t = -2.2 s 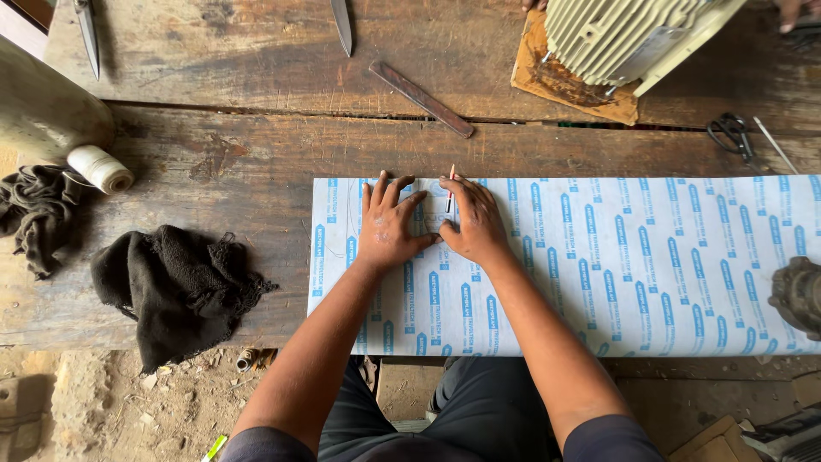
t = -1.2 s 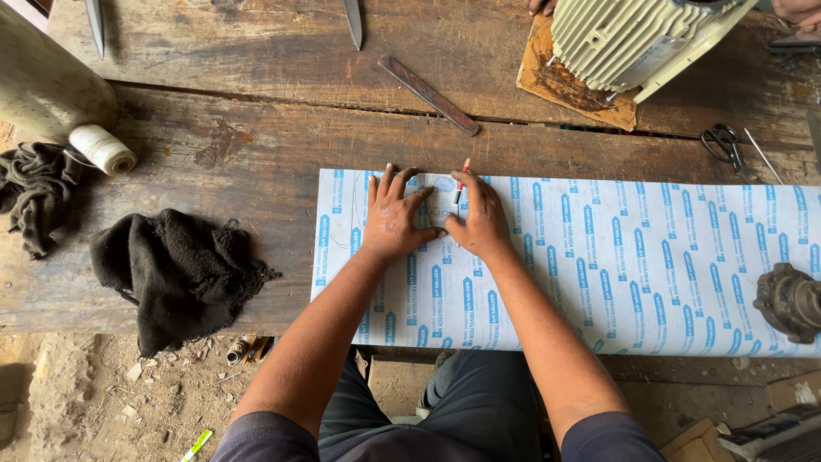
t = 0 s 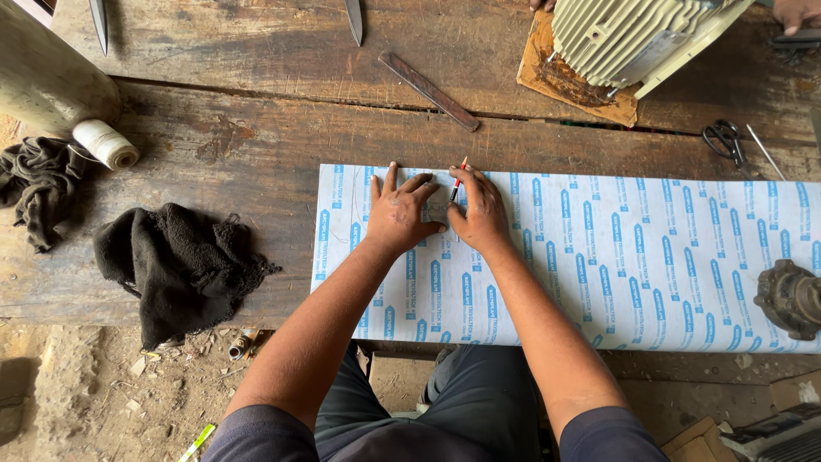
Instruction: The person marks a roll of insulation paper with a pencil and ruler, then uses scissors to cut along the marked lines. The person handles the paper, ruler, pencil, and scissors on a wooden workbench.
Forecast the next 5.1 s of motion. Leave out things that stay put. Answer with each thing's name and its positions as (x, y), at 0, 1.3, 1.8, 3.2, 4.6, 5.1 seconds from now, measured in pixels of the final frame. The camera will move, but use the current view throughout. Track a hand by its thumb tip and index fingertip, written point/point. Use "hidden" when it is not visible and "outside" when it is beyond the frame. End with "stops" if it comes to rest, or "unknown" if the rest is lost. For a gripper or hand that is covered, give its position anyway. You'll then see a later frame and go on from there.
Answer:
red and black pencil: (458, 181) (465, 186) (477, 179) (470, 245) (504, 172) (441, 177)
small paper template piece: (437, 198) (455, 214) (457, 220) hidden hidden (448, 208)
left hand: (441, 235)/(435, 183) (455, 244)/(452, 195) (455, 249)/(449, 201) (458, 253)/(452, 203) (461, 224)/(457, 201) (475, 228)/(473, 198)
right hand: (453, 203)/(454, 170) (460, 205)/(461, 174) (473, 182)/(472, 175) (471, 253)/(468, 244) (500, 170)/(497, 166) (438, 186)/(432, 180)

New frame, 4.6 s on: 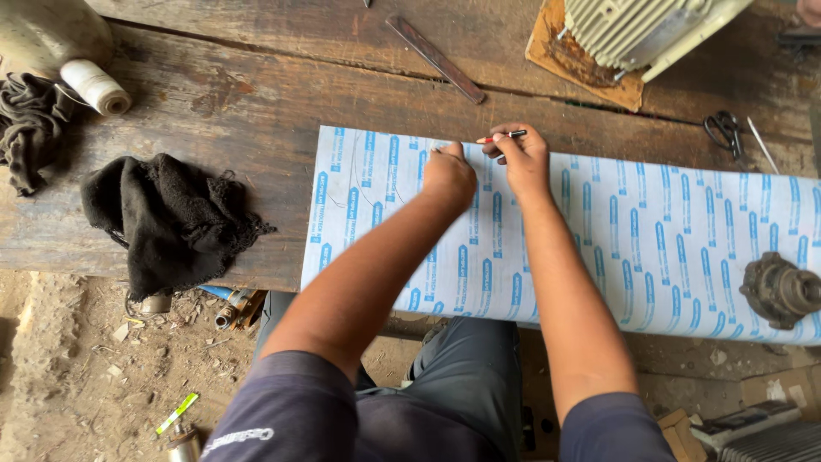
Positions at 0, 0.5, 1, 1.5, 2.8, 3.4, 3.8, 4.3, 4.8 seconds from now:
red and black pencil: (502, 136) (438, 135) (432, 142) (435, 134) (436, 131) (444, 118) (516, 116) hidden hidden
left hand: (454, 189)/(451, 166) (467, 195)/(467, 165) (473, 199)/(476, 172) (475, 202)/(480, 173) (478, 199)/(479, 163) (469, 205)/(471, 162) (457, 194)/(467, 166) (462, 177)/(462, 156) (442, 188)/(463, 175)
right hand: (497, 134)/(495, 130) (435, 143)/(428, 138) (433, 151)/(425, 146) (434, 141)/(428, 140) (434, 140)/(428, 137) (443, 123)/(440, 124) (518, 119)/(514, 114) (431, 227)/(433, 211) (432, 213)/(447, 202)

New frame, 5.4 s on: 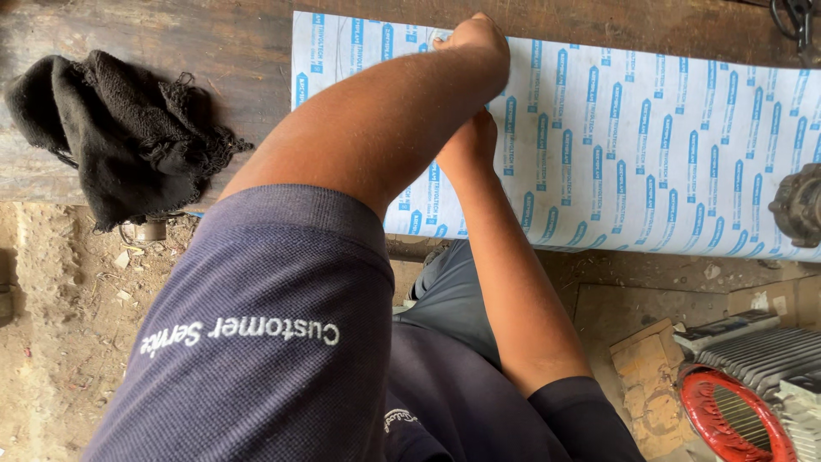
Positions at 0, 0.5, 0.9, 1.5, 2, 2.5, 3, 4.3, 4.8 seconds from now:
red and black pencil: hidden hidden hidden (469, 123) (477, 120) (519, 24) (434, 32) (424, 16) (425, 8)
small paper template piece: (439, 38) (441, 37) (442, 36) (439, 36) (439, 36) (451, 55) (462, 75) (457, 66) (458, 63)
left hand: (443, 75)/(468, 62) (444, 81)/(473, 73) (443, 76)/(470, 69) (440, 80)/(471, 77) (444, 81)/(473, 71) (481, 83)/(480, 48) (487, 86)/(500, 50) (468, 91)/(502, 61) (462, 85)/(495, 55)
right hand: (422, 116)/(446, 92) (444, 119)/(446, 124) (458, 126)/(457, 123) (470, 127)/(466, 111) (480, 121)/(472, 114) (520, 33)/(519, 20) (438, 35)/(432, 27) (427, 18)/(423, 18) (425, 13)/(420, 5)

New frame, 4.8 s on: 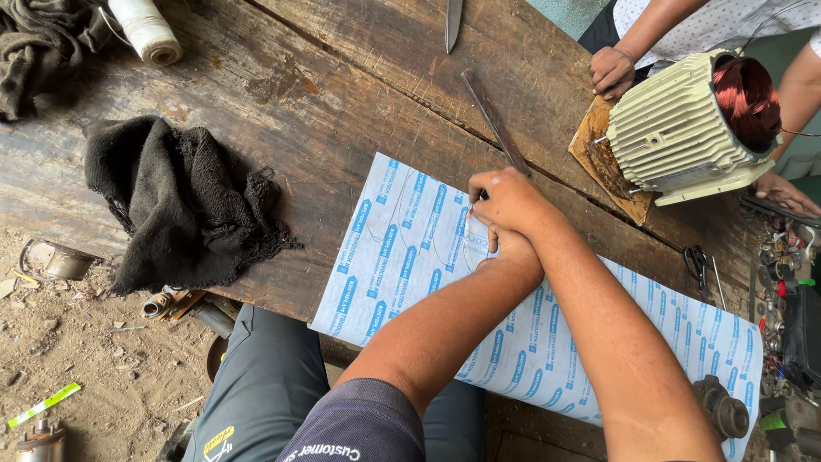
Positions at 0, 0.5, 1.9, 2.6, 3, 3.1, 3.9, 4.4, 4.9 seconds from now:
red and black pencil: (476, 203) (574, 208) (496, 292) (527, 321) (537, 323) (537, 321) (520, 235) (532, 229) (530, 229)
small paper template piece: (477, 239) (471, 228) hidden (472, 275) (502, 250) (501, 249) (501, 243) (506, 233) (505, 234)
left hand: (480, 259)/(506, 242) (497, 244)/(498, 226) (479, 254)/(481, 238) (460, 325)/(465, 303) (493, 292)/(499, 264) (491, 283)/(499, 257) (495, 271)/(515, 198) (495, 259)/(497, 229) unknown
right hand: (475, 206)/(472, 199) (580, 217)/(587, 207) (493, 292)/(490, 288) (515, 326)/(523, 310) (519, 327)/(533, 312) (516, 328)/(532, 312) (506, 255)/(519, 229) (506, 246)/(528, 222) (504, 246)/(526, 221)

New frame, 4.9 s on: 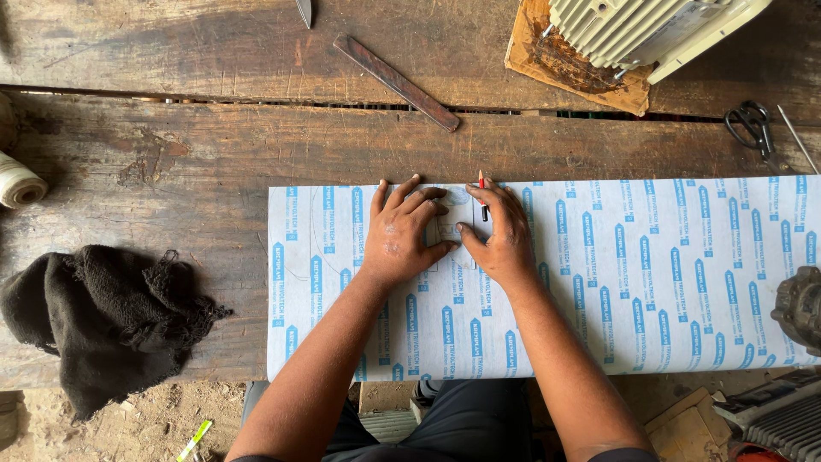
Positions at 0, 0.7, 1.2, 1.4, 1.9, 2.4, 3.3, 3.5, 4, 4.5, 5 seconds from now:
red and black pencil: (482, 195) (483, 197) (484, 199) (485, 202) (495, 204) (488, 206) (482, 219) (505, 210) (501, 207) (493, 206) (490, 206)
small paper template piece: (455, 213) (455, 217) (458, 219) (459, 220) (463, 223) (459, 225) (468, 237) (471, 240) (474, 243) (474, 247) hidden
right hand: (462, 224)/(472, 190) (462, 226)/(473, 192) (464, 227)/(474, 194) (466, 230)/(475, 199) (469, 233)/(487, 202) (467, 231)/(479, 205) (471, 236)/(479, 205) (495, 217)/(500, 196) (498, 207)/(501, 199) (492, 209)/(490, 201) (492, 211)/(491, 202)

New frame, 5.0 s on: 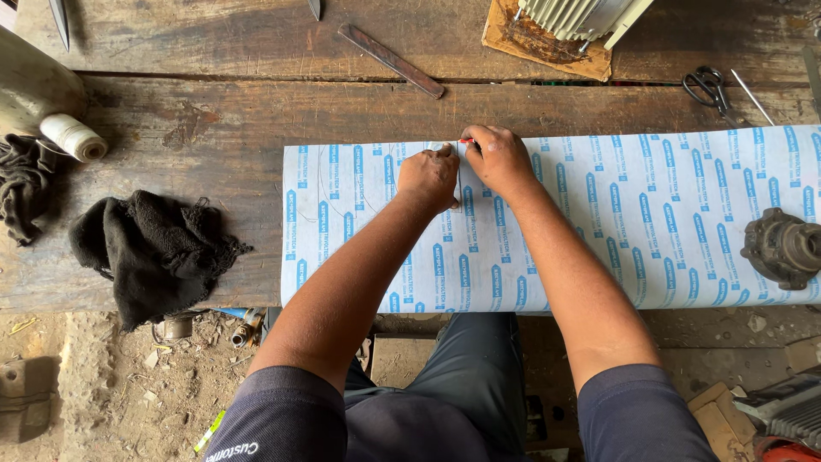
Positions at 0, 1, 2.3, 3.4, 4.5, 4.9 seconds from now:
red and black pencil: (467, 141) (465, 173) (464, 139) (428, 145) (427, 151) (427, 138)
left hand: (453, 209)/(448, 162) (454, 208)/(442, 179) (457, 208)/(444, 173) (484, 172)/(479, 144) (486, 190)/(487, 158) (480, 200)/(490, 170)
right hand: (469, 145)/(468, 138) (471, 181)/(469, 176) (467, 140)/(465, 135) (430, 149)/(427, 146) (430, 148)/(425, 149) (430, 138)/(426, 139)

